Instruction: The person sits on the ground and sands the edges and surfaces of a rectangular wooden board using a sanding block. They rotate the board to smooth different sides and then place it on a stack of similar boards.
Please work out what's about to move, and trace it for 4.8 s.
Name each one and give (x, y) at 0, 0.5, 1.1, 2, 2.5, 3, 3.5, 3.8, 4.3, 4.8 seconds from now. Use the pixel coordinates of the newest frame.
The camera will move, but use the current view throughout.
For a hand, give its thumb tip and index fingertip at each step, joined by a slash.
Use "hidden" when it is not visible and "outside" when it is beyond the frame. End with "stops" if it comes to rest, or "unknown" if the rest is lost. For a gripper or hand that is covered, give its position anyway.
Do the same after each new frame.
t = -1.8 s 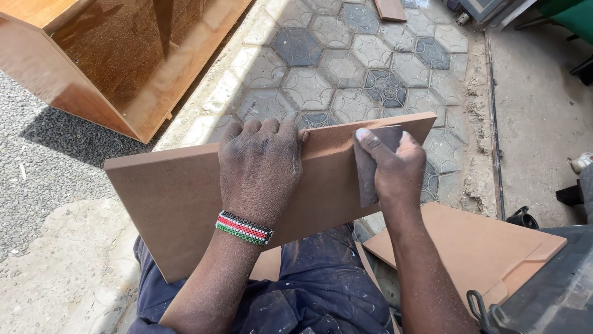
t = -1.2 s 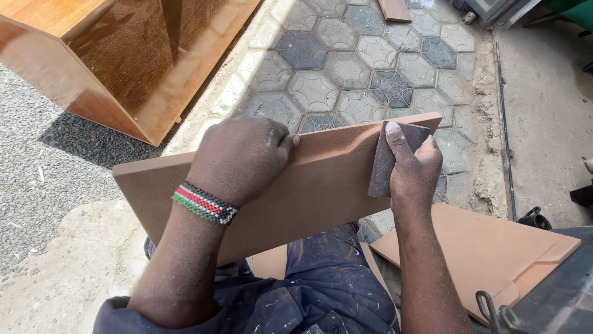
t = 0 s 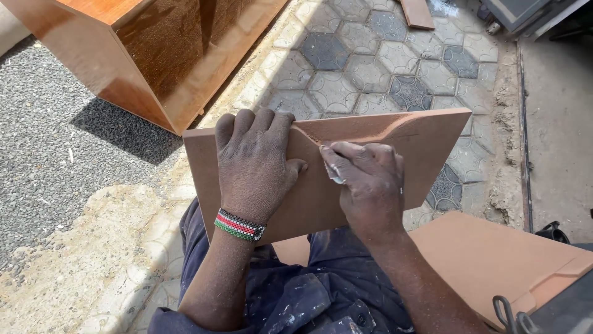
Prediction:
brown wooden board with handle groove: (320, 180) (319, 181) (327, 183) (327, 187) (335, 188) (330, 186) (333, 189) (331, 191) (329, 187) (322, 187)
folded dark sandpaper: (337, 169) (307, 164) (301, 174) (328, 180) (314, 173) (375, 138) (326, 116) (330, 119) (383, 124) (409, 115)
left hand: (297, 162)/(288, 117) (295, 140)/(288, 124) (294, 148)/(293, 125) (294, 171)/(283, 112) (302, 154)/(293, 117) (314, 171)/(287, 112) (309, 169)/(281, 111) (311, 168)/(280, 112) (310, 169)/(278, 110) (319, 153)/(295, 131)
right hand: (342, 168)/(322, 147) (303, 174)/(297, 141) (301, 187)/(290, 155) (324, 192)/(316, 160) (313, 184)/(304, 147) (375, 148)/(401, 137) (305, 130)/(339, 117) (306, 132)/(348, 131) (360, 125)/(393, 131) (386, 128)/(418, 130)

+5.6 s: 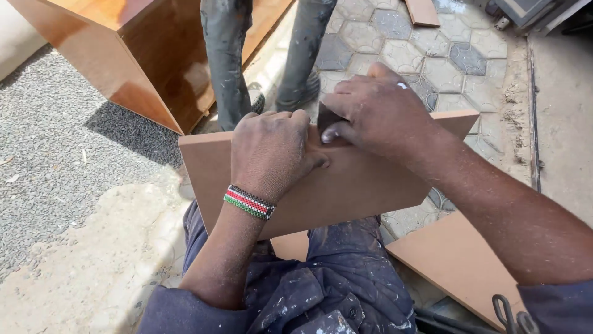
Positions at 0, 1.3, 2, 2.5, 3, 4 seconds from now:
folded dark sandpaper: (332, 118) (450, 125) (442, 138) (439, 141) (448, 137) (437, 140)
left hand: (326, 156)/(295, 140) (372, 134)/(338, 142) (380, 136)/(347, 143) (379, 135)/(346, 141) (379, 134)/(348, 139) (372, 117)/(349, 141)
right hand: (335, 126)/(338, 117) (452, 136)/(436, 123) (436, 143)/(423, 128) (436, 145)/(420, 130) (457, 140)/(433, 126) (419, 152)/(413, 135)

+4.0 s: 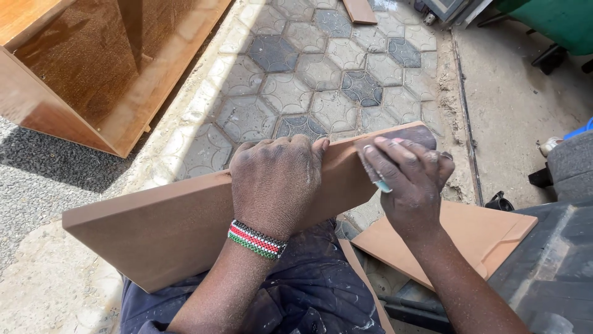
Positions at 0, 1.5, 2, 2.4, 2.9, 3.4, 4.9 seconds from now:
brown wooden board with handle groove: (269, 210) (268, 207) (267, 211) (274, 213) (276, 220) (277, 221) (280, 210)
folded dark sandpaper: (389, 153) (316, 143) (349, 85) (305, 149) (304, 151) (297, 163) (308, 192)
left hand: (322, 137)/(300, 163) (305, 120)/(290, 115) (315, 126)/(310, 104) (298, 140)/(295, 75) (289, 105)/(284, 59) (305, 118)/(297, 71) (276, 186)/(267, 170)
right hand: (373, 165)/(366, 149) (312, 140)/(305, 128) (348, 102)/(359, 79) (301, 152)/(294, 128) (308, 169)/(312, 151) (287, 173)/(296, 159) (324, 194)/(307, 186)

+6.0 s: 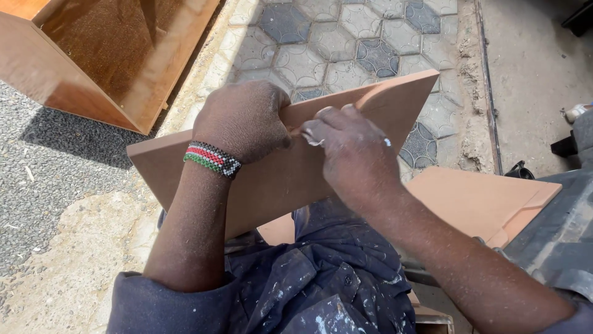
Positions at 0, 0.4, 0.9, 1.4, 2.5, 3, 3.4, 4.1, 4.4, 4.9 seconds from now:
brown wooden board with handle groove: (293, 163) (293, 163) (297, 164) (294, 162) (302, 160) (300, 162) (299, 164) (296, 163) (295, 161) (308, 168)
folded dark sandpaper: (315, 137) (346, 125) (351, 121) (319, 131) (297, 112) (286, 109) (303, 124) (281, 110) (281, 110) (268, 116)
left hand: (287, 137)/(277, 129) (290, 140)/(277, 130) (298, 133)/(278, 123) (292, 127)/(275, 118) (281, 139)/(250, 112) (279, 141)/(249, 115) (279, 142)/(247, 116) (264, 131)/(249, 116) (272, 138)/(250, 115) (265, 124)/(237, 84)
right hand: (332, 143)/(317, 143) (368, 136)/(353, 133) (364, 125)/(360, 128) (336, 132)/(325, 137) (300, 108)/(304, 112) (284, 103)/(297, 106) (313, 124)/(317, 134) (275, 115)/(279, 119) (291, 119)/(289, 126) (275, 116)/(270, 123)

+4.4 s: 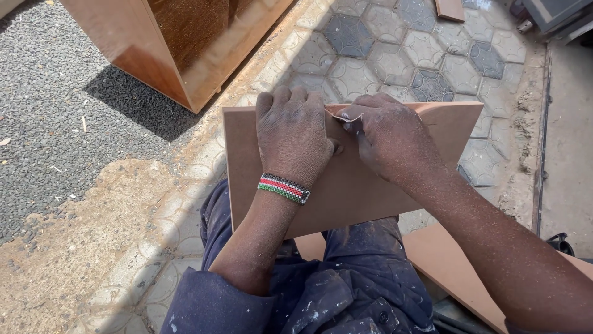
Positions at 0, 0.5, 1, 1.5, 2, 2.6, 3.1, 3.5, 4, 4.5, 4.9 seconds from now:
brown wooden board with handle groove: (347, 167) (359, 177) (347, 167) (351, 164) (354, 162) (341, 166) (344, 169) (336, 157) (335, 160) (332, 163) (332, 165)
folded dark sandpaper: (347, 116) (335, 119) (369, 138) (356, 143) (363, 134) (385, 142) (371, 142) (373, 141) (439, 121) (387, 144) (397, 143)
left hand: (330, 140)/(315, 114) (327, 126)/(312, 83) (336, 143)/(318, 106) (336, 157)/(319, 108) (335, 152)/(318, 89) (331, 146)/(316, 104) (339, 154)/(318, 114) (352, 127)/(338, 102) (366, 135)/(361, 98) (363, 143)/(357, 104) (367, 149)/(357, 108)
right hand: (355, 127)/(351, 133) (341, 121)/(335, 127) (380, 129)/(385, 139) (370, 148)/(366, 139) (381, 130)/(378, 139) (397, 135)/(396, 138) (382, 139)/(383, 144) (383, 137)/(386, 138) (451, 111)/(448, 104) (396, 145)/(393, 125) (410, 149)/(404, 117)

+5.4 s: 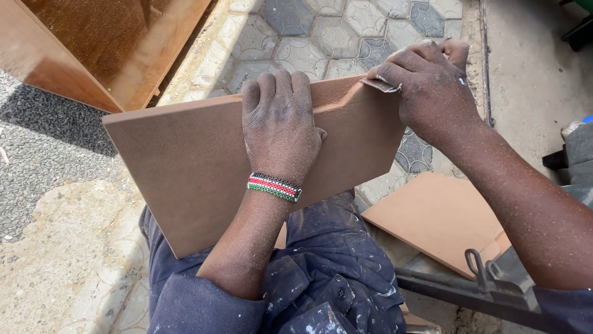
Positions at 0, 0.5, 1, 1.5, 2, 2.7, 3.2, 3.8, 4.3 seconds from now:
brown wooden board with handle groove: (280, 153) (274, 157) (280, 157) (280, 158) (286, 156) (285, 160) (290, 163) (297, 173) (297, 167)
folded dark sandpaper: (384, 84) (362, 115) (387, 97) (391, 91) (412, 79) (348, 138) (352, 136) (390, 129) (402, 111)
left hand: (314, 124)/(299, 84) (307, 110)/(303, 90) (309, 105)/(301, 91) (321, 131)/(303, 95) (311, 109)/(306, 92) (321, 131)/(304, 96) (313, 131)/(300, 99) (308, 109)/(296, 115) (276, 145)/(235, 116)
right hand: (404, 88)/(380, 79) (357, 109)/(350, 101) (391, 95)/(372, 82) (393, 84)/(374, 83) (414, 76)/(394, 78) (352, 126)/(335, 111) (365, 140)/(348, 117) (373, 131)/(388, 125) (400, 121)/(403, 95)

